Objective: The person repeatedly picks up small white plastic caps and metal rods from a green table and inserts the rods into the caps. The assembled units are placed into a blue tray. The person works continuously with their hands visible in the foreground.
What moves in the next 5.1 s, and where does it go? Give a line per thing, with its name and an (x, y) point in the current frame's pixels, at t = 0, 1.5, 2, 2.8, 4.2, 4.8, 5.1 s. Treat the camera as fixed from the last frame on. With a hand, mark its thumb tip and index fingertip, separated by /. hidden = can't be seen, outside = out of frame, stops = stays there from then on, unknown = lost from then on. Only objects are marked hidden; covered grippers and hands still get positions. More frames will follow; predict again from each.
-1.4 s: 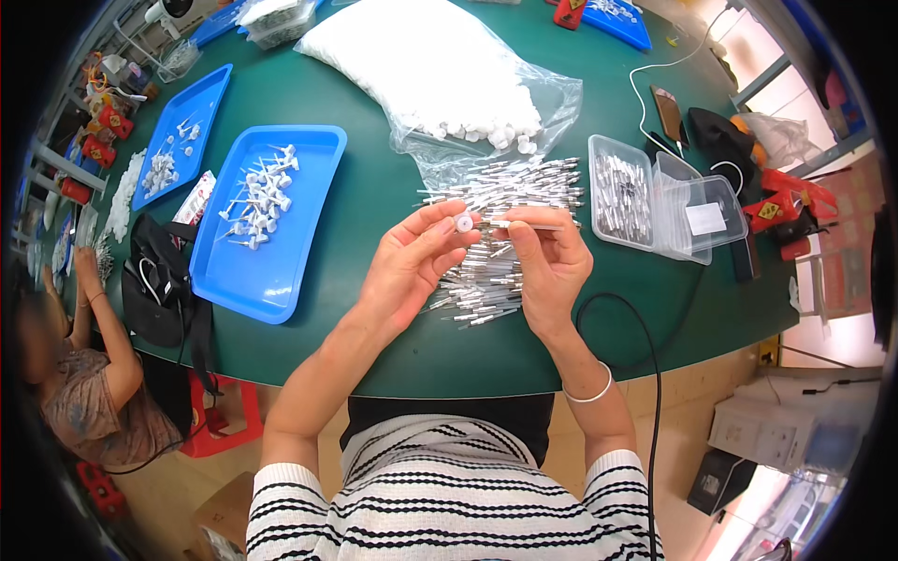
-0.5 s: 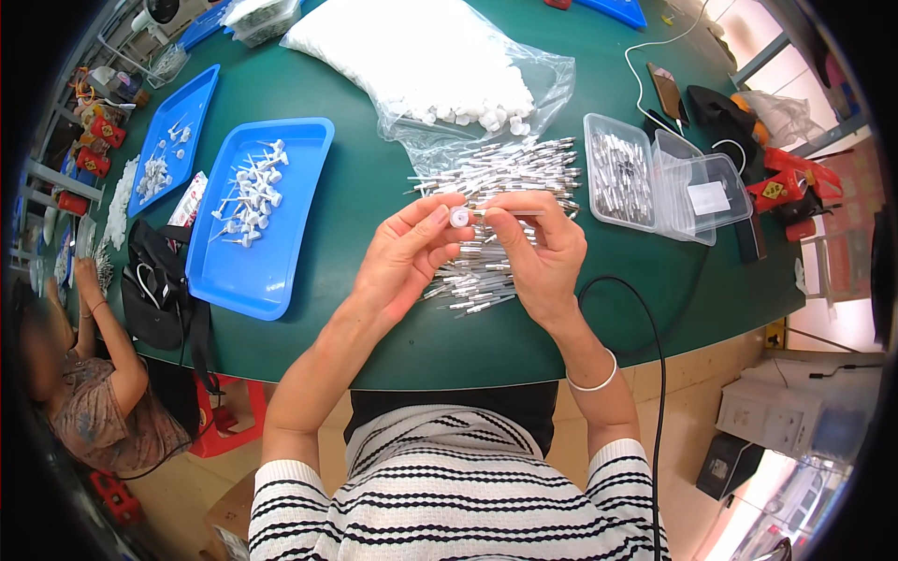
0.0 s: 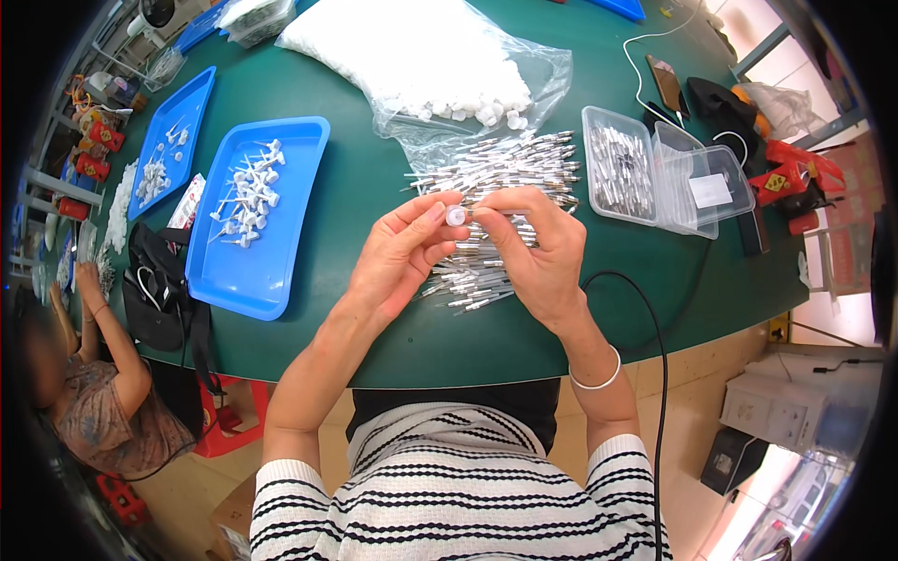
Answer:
right hand: (481, 214)/(492, 207) (477, 223)/(485, 210) stops

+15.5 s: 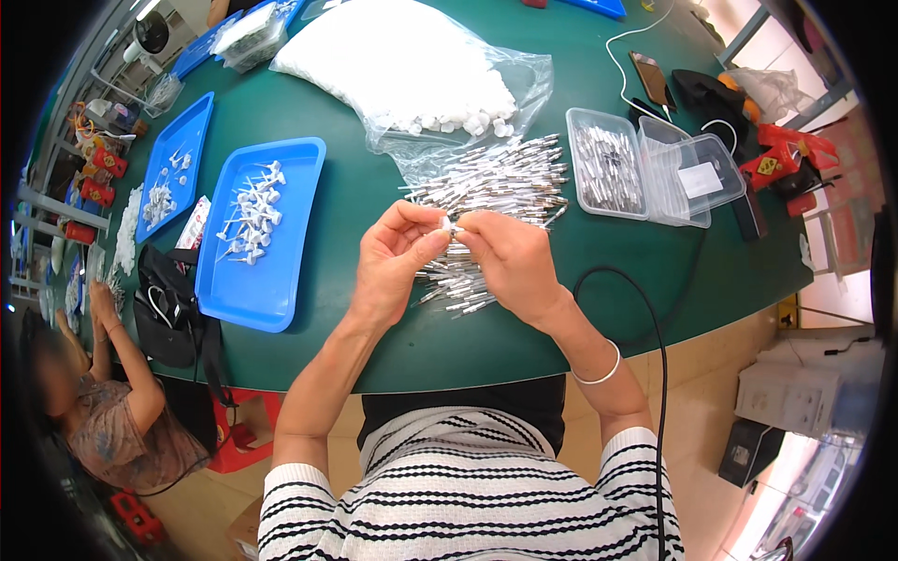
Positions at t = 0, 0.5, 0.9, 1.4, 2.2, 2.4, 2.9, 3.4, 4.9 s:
small white plastic cap: (445, 224) (454, 235) (465, 223) (458, 229) (455, 231) (452, 234) (454, 237) (447, 243) (448, 246)
thin metal rod: (459, 230) (470, 237) (486, 226) (481, 228) (484, 234) (482, 237) (482, 239) (480, 243) (474, 249)
left hand: (444, 237)/(438, 218) (451, 250)/(448, 229) (443, 245)/(439, 220) (439, 235)/(439, 222) (424, 239)/(424, 235) (430, 240)/(431, 238) (433, 238)/(437, 240) (423, 236)/(427, 238) (426, 242)/(441, 249)

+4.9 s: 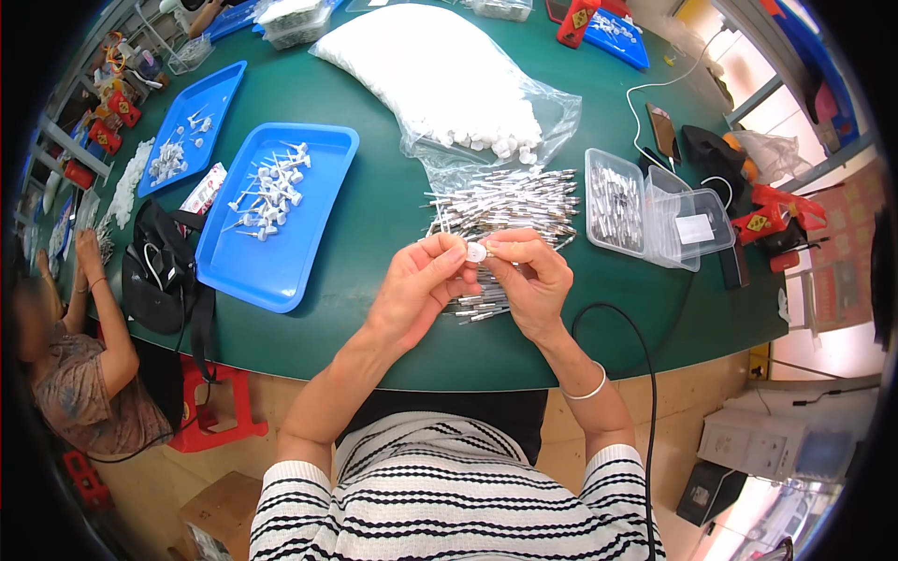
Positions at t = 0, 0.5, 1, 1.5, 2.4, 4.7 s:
small white plastic cap: (476, 252) (365, 221) hidden hidden hidden hidden
thin metal rod: (500, 258) (398, 214) hidden hidden hidden hidden
thin metal rod: hidden hidden hidden (622, 238) (528, 205) hidden
left hand: (459, 244)/(469, 254) (349, 217)/(353, 226) (316, 173)/(308, 168) (503, 156)/(496, 153) (460, 216)/(471, 201) (464, 224)/(474, 207)
right hand: (483, 259)/(491, 249) (534, 232)/(534, 213) (578, 250)/(574, 244) (617, 241)/(617, 233) (521, 209)/(518, 202) unknown

